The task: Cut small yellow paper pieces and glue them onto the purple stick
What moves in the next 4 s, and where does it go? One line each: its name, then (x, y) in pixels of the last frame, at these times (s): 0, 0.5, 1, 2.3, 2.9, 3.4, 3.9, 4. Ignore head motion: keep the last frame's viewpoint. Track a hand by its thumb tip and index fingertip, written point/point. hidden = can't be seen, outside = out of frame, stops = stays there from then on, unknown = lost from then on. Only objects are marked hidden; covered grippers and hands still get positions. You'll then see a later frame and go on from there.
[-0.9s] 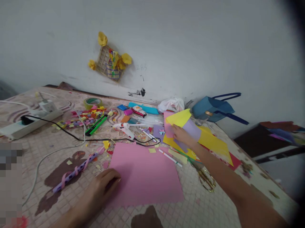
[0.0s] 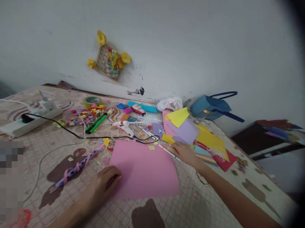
small pale yellow paper piece: hidden hidden hidden (104, 156) (102, 156) (110, 151) (97, 158) (104, 168)
left hand: (121, 176)/(121, 179) (119, 177)/(121, 179) (119, 177)/(121, 179) (106, 160)/(102, 167) (103, 160)/(103, 161) (111, 155)/(110, 157) (101, 163)/(99, 159) (106, 169)/(104, 168)
right hand: (175, 150)/(172, 150) (161, 146)/(158, 145) (164, 141)/(162, 142) (123, 147)/(119, 147) (117, 141)/(112, 139) (117, 154)/(112, 153) (123, 177)/(120, 181) (121, 172)/(118, 175)

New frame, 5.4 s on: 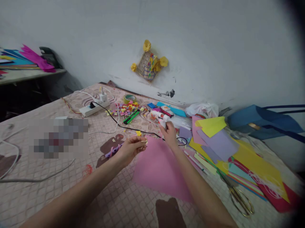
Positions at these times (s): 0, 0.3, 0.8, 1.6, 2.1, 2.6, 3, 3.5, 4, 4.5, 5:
white hot glue gun: (163, 119) (165, 118) (165, 122) (164, 123) stops
small pale yellow paper piece: (145, 142) (150, 130) (150, 115) (151, 115) (154, 116) (156, 117) hidden hidden hidden hidden hidden
left hand: (147, 143)/(145, 141) (152, 133)/(151, 129) (154, 117)/(152, 118) (153, 121)/(154, 117) (153, 121)/(156, 121) (156, 124)/(160, 123) (157, 124)/(159, 124) (149, 119)/(151, 118) (153, 121)/(156, 121) (155, 127)/(158, 127) (148, 120)/(149, 118)
right hand: (161, 127)/(161, 126) (165, 128)/(163, 128) (163, 132)/(163, 133) (161, 133)/(163, 134) (161, 134)/(164, 138) (161, 133)/(161, 133) (162, 133)/(161, 133) (162, 135)/(161, 137) (162, 135)/(162, 138) (163, 134)/(161, 133) (162, 135)/(161, 136)

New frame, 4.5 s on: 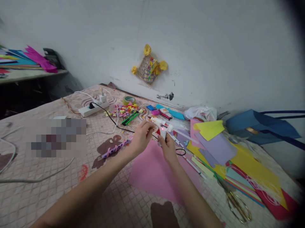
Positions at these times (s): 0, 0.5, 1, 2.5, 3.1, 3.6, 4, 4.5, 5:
left hand: (152, 128)/(155, 128) (145, 121)/(146, 119) (146, 121)/(147, 119) (152, 124)/(155, 125) (146, 119)/(149, 118) (147, 123)/(151, 123) (149, 123)/(148, 122) (152, 125)/(156, 123) (151, 126)/(155, 125)
right hand: (159, 136)/(158, 135) (159, 136)/(158, 137) (158, 137)/(158, 138) (158, 137)/(160, 140) (157, 138)/(159, 142) (158, 138)/(159, 141) stops

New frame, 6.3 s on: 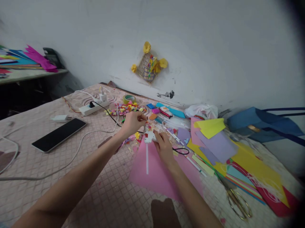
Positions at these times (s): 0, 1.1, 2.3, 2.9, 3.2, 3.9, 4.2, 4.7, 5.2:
white hot glue gun: (150, 136) (147, 138) (144, 142) (144, 142) (144, 142) (145, 142) (148, 139) stops
left hand: (144, 122)/(147, 122) (141, 126)/(146, 128) (143, 133)/(148, 136) (144, 133)/(147, 137) (144, 135)/(147, 136) (147, 134)/(149, 133) (144, 129)/(144, 127) (143, 132)/(147, 134) (143, 133)/(144, 134)
right hand: (156, 140)/(153, 130) (154, 142)/(149, 134) (153, 143)/(148, 137) (153, 143)/(149, 137) (153, 143)/(149, 137) (152, 143)/(149, 136) (155, 142)/(151, 134) (154, 143)/(150, 136) (153, 143)/(152, 138)

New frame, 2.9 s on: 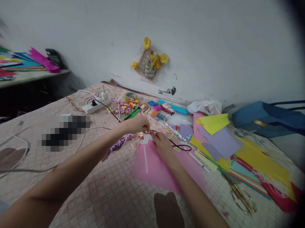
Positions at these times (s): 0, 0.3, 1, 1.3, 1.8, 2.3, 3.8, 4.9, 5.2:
left hand: (146, 130)/(149, 134) (146, 131)/(149, 132) (149, 130)/(151, 129) (145, 126)/(146, 124) (144, 128)/(148, 130) (144, 129)/(145, 130) (148, 127)/(147, 128) (147, 127)/(147, 127) (146, 125)/(146, 125)

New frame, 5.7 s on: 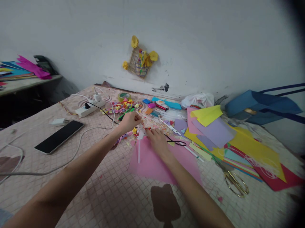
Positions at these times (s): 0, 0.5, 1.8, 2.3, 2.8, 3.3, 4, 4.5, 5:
white hot glue gun: (141, 133) (140, 133) (139, 136) (139, 137) (138, 137) (138, 136) (138, 137) (142, 134) (148, 129)
left hand: (141, 121)/(140, 122) (140, 124)/(140, 125) (141, 126)/(141, 126) (141, 128)/(144, 128) (144, 127)/(142, 131) (141, 128)/(141, 133) (140, 129)/(139, 131) (143, 127)/(143, 131) unknown
right hand: (148, 136)/(146, 132) (147, 137)/(146, 133) (147, 138)/(144, 134) (148, 138)/(144, 134) (146, 139)/(143, 135) (146, 139)/(143, 136) (145, 140)/(143, 137) (149, 138)/(146, 133) (154, 134)/(151, 128)

